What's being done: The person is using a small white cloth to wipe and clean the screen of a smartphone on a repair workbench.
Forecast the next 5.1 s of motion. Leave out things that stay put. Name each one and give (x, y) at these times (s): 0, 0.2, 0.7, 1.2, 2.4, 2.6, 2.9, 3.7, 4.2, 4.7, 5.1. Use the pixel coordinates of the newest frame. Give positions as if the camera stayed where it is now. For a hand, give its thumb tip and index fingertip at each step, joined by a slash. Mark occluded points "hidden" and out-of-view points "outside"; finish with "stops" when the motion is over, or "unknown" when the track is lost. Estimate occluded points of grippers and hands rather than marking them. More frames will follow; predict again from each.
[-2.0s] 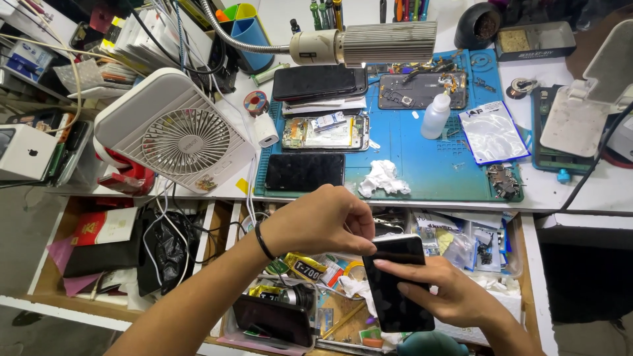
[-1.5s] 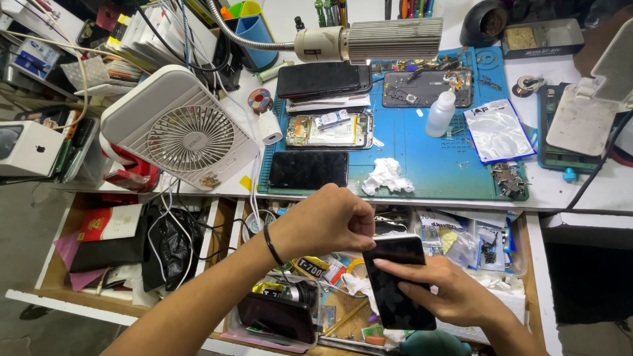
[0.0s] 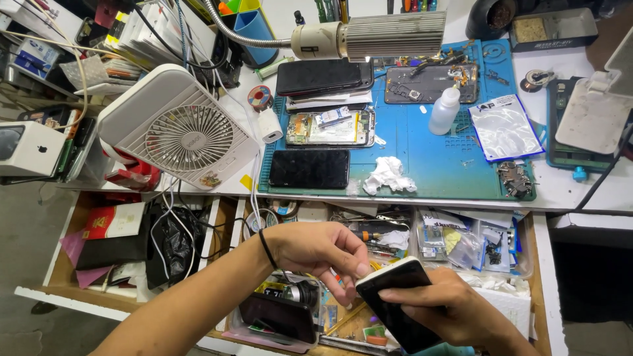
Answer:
black smartphone with white rim: (401, 307) (405, 307) (430, 269) (437, 265) (443, 250) (443, 252) (443, 251) (438, 255) (436, 265) (411, 272) (411, 285)
small strip of clear tape: hidden hidden hidden hidden (120, 177) (129, 178) (132, 178) (118, 176) (126, 175) (235, 193) (408, 223)
left hand: (365, 273)/(361, 277) (370, 277)/(372, 278) (384, 219)/(394, 222) (411, 215)/(402, 164) (110, 167)/(113, 171) (113, 176)/(114, 177) (123, 179)/(127, 183) (119, 176)/(115, 172) (122, 180)/(117, 171) (161, 218)/(115, 190) (403, 229)/(389, 187)
right hand: (403, 307)/(380, 296) (408, 308)/(386, 299) (429, 259)/(419, 232) (435, 249)/(426, 218) (441, 246)/(437, 214) (440, 246)/(436, 215) (441, 247)/(437, 214) (436, 250)/(432, 218) (434, 254)/(425, 226) (406, 262)/(390, 237) (399, 271)/(381, 251)

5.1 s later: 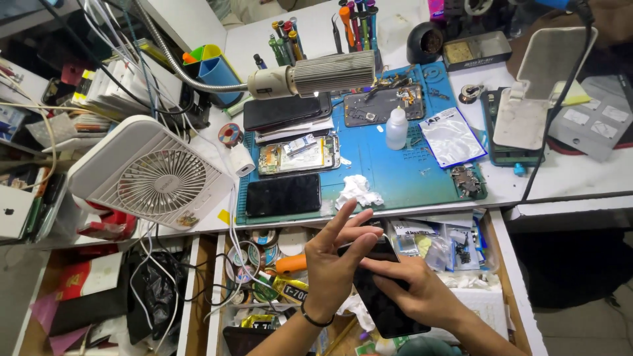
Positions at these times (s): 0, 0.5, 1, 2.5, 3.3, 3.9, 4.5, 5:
black smartphone with white rim: (390, 290) (388, 285) (384, 291) (385, 291) (385, 290) (385, 290) (385, 291) (382, 302)
small strip of clear tape: (375, 230) (374, 237) (367, 241) (371, 239) (371, 240) (373, 240) (371, 235) (374, 252)
left hand: (371, 237)/(354, 200) (373, 244)/(349, 215) (370, 249)/(342, 220) (372, 241)/(363, 243) (375, 244)/(366, 242) (374, 245)/(365, 242) (371, 232)/(361, 240) (370, 248)/(367, 253)
right hand: (377, 278)/(358, 262) (378, 278)/(361, 265) (374, 284)/(359, 277) (377, 280)/(356, 263) (377, 280)/(355, 265) (378, 281)/(355, 265) (379, 282)/(356, 267) (378, 299)/(357, 289)

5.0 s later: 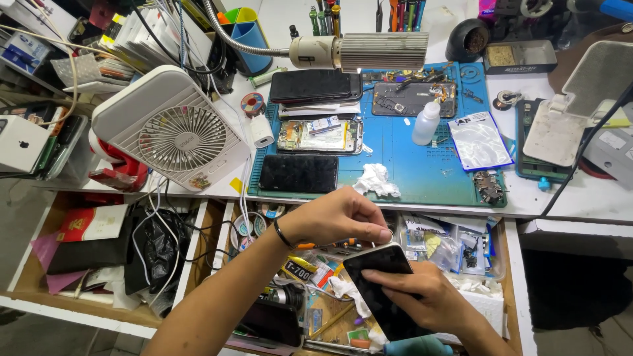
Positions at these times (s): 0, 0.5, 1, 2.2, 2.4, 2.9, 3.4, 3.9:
black smartphone with white rim: (390, 293) (387, 299) (402, 284) (424, 254) (409, 264) (404, 269) (422, 257) (430, 259)
left hand: (387, 238)/(382, 243) (390, 249)/(381, 251) (389, 204)/(402, 207) (392, 258)/(388, 226) (397, 213)/(397, 188) (422, 217)/(426, 210) (405, 222)/(402, 182) (412, 296)/(414, 250)
right hand: (385, 289)/(366, 276) (384, 294)/(364, 283) (398, 269)/(380, 251) (430, 234)/(425, 208) (410, 245)/(403, 221) (404, 249)/(395, 233) (430, 237)/(424, 215) (440, 234)/(436, 211)

